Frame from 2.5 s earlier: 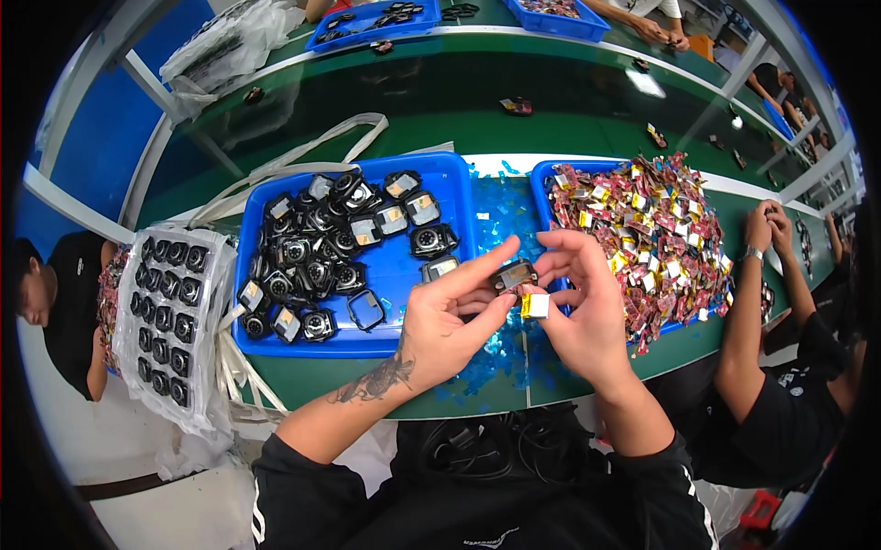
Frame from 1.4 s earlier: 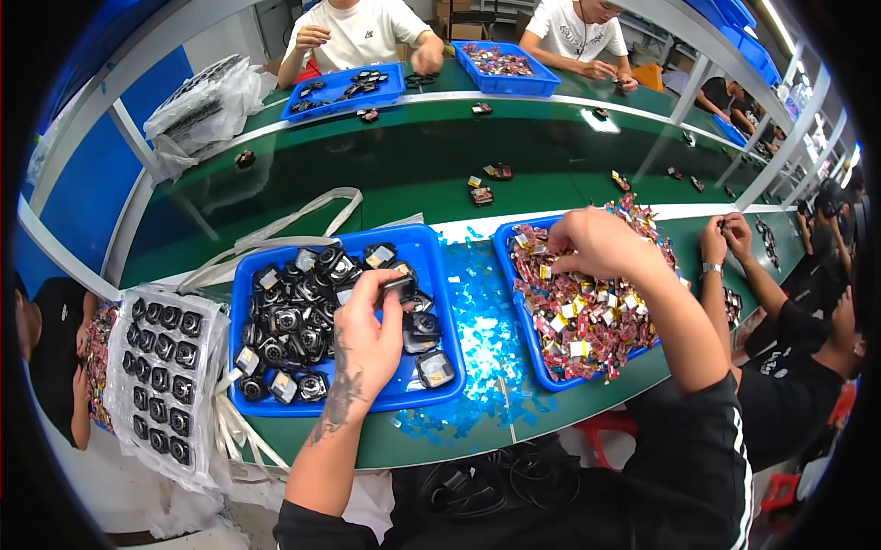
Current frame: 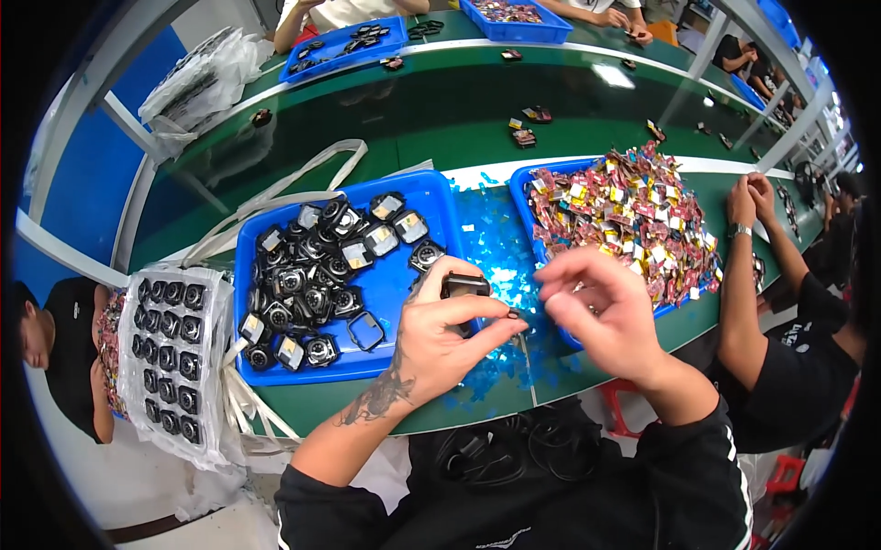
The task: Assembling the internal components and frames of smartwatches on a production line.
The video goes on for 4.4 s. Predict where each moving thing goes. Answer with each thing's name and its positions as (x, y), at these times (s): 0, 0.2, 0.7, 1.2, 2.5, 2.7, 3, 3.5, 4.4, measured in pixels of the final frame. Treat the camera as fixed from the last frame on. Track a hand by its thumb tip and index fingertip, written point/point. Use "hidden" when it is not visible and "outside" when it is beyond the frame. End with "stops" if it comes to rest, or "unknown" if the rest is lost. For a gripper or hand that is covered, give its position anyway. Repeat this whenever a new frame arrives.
black smartwatch case: (465, 287) (470, 293) (476, 316) (464, 311) (504, 330) (507, 333) (495, 332) (458, 285) (457, 278)
red circuit board with battery: (515, 316) (512, 321) (513, 315) (520, 326) (527, 324) (524, 327) (521, 318) (502, 305) (463, 329)
left hand: (515, 331)/(506, 315) (513, 335)/(505, 319) (502, 323)/(501, 313) (501, 332)/(505, 317) (493, 337)/(493, 331) (493, 337)/(491, 334) (490, 329)/(496, 322) (482, 314)/(482, 287) (459, 310)/(448, 260)
right hand: (546, 294)/(541, 276) (530, 319)/(528, 315) (523, 301)/(525, 304) (522, 307)/(522, 326) (539, 324)/(540, 317) (538, 322)/(542, 315) (544, 298)/(543, 288) (520, 300)/(513, 288) (472, 312)/(467, 301)

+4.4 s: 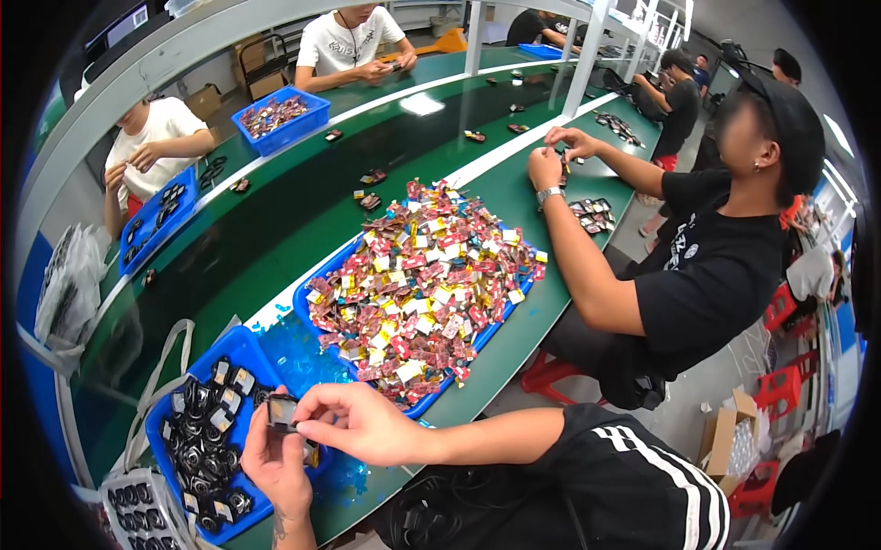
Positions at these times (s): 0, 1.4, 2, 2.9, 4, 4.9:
black smartwatch case: (282, 411) (302, 403) (284, 399) (304, 427) (314, 395) (269, 261)
red circuit board with battery: (308, 447) (333, 442) (302, 426) (327, 429) (332, 413) (269, 269)
left hand: (298, 434)/(273, 399) (320, 422)/(310, 385) (287, 413)/(270, 371) (329, 433)/(317, 418) (338, 424)/(322, 387) (259, 392)/(240, 371)
right hand: (303, 434)/(299, 425) (325, 413)/(330, 410) (334, 428)/(330, 388) (357, 417)/(343, 407) (343, 409)/(350, 383) (281, 278)/(274, 255)

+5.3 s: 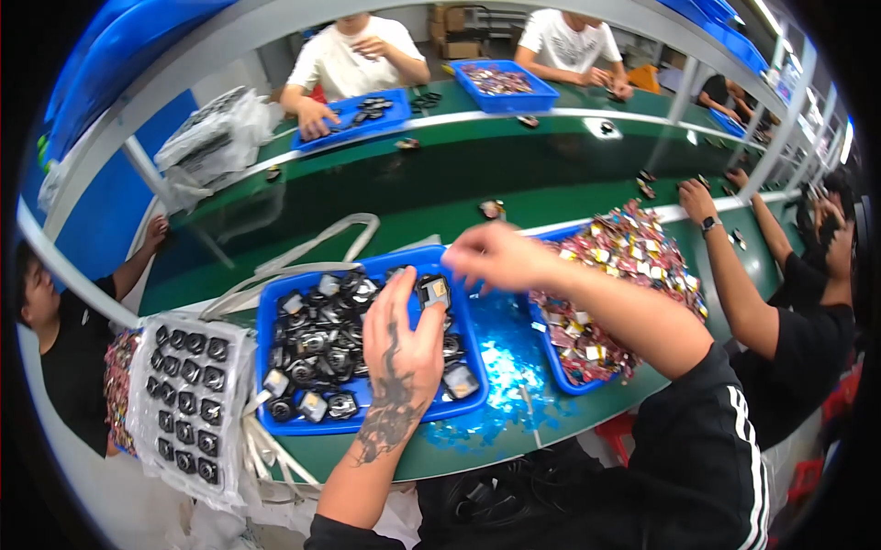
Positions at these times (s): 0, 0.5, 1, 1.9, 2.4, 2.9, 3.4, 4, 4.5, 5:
black smartwatch case: hidden (454, 330) (461, 332) (469, 345) (491, 351) (450, 359) (488, 350) (465, 335) (490, 330) (501, 329)
red circuit board with battery: hidden hidden (587, 261) (548, 335) (520, 372) (499, 394) (524, 382) (509, 353) (504, 367) (507, 371)
left hand: (438, 317)/(438, 306) (456, 325)/(456, 307) (476, 335)/(482, 322) (514, 374)/(515, 335) (516, 380)/(514, 366) (487, 392)/(476, 384) (520, 384)/(516, 372) (501, 359)/(501, 348) (491, 355)/(478, 300) (501, 361)/(498, 312)
right hand: (458, 253)/(462, 257) (544, 277)/(555, 262) (584, 261)/(587, 253) (552, 331)/(551, 327) (531, 366)/(529, 355) (509, 376)/(510, 381) (541, 369)/(540, 373) (530, 347)/(533, 337) (512, 344)/(509, 333) (508, 346)/(510, 336)

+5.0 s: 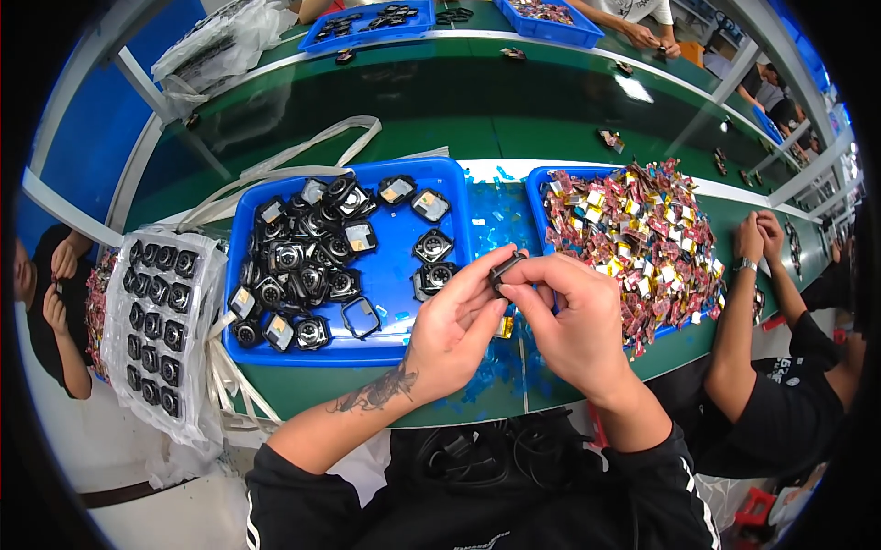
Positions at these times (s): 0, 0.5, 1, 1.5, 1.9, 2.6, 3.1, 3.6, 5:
black smartwatch case: (508, 269) (516, 282) (508, 267) (512, 291) (526, 298) (518, 290) (522, 291) (513, 143) (585, 140)
red circuit board with battery: (507, 322) (510, 337) (519, 308) (532, 321) (531, 302) (508, 302) (503, 304) (502, 150) (579, 137)
left hand: (501, 307)/(506, 248) (503, 317)/(511, 255) (495, 309)/(511, 267) (505, 324)/(522, 302) (518, 323)/(528, 281) (510, 313)/(517, 256) (514, 311)/(514, 258) (396, 235)/(389, 204) (466, 271)/(473, 246)
right hand: (513, 291)/(517, 279) (514, 297)/(533, 304) (538, 319)/(544, 298) (548, 324)/(547, 312) (539, 316)/(554, 296) (536, 310)/(558, 272) (531, 307)/(551, 261) (511, 146)/(517, 111) (666, 242)/(662, 251)

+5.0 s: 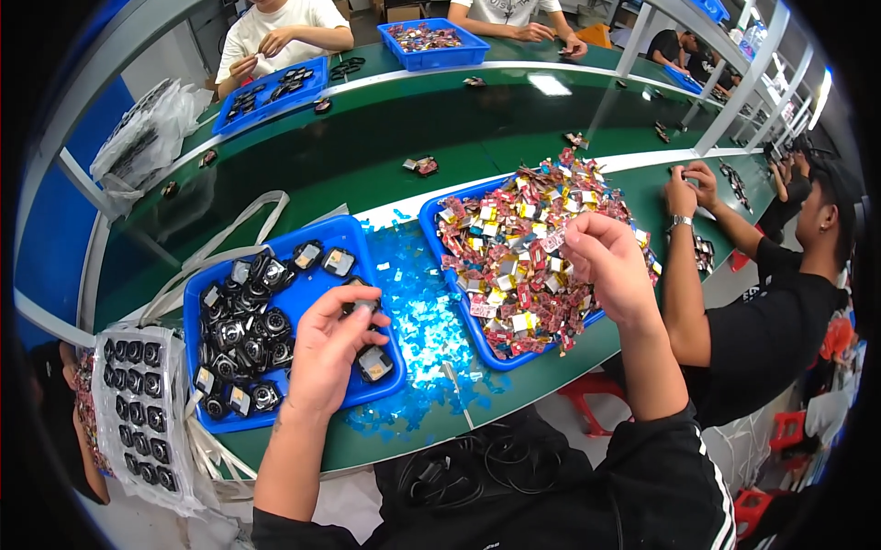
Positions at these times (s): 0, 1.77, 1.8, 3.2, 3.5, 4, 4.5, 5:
black smartwatch case: (361, 301) (389, 323) (389, 322) (392, 306) (417, 305) (423, 313) (419, 310) (412, 305)
red circuit board with battery: (555, 242) (429, 337) (429, 338) (435, 340) (425, 338) (439, 345) (435, 351) (430, 346)
left hand: (372, 314)/(375, 290) (425, 353)/(420, 339) (425, 353)/(421, 338) (397, 327)/(387, 285) (408, 330)/(401, 281) (413, 337)/(414, 292) (414, 338)/(415, 292) (399, 325)/(395, 280)
right hand: (565, 234)/(566, 243) (436, 328)/(436, 327) (435, 327)/(437, 328) (434, 315)/(422, 301) (439, 335)/(424, 319) (435, 332)/(433, 321) (430, 327)/(435, 320) (434, 353)/(443, 326)

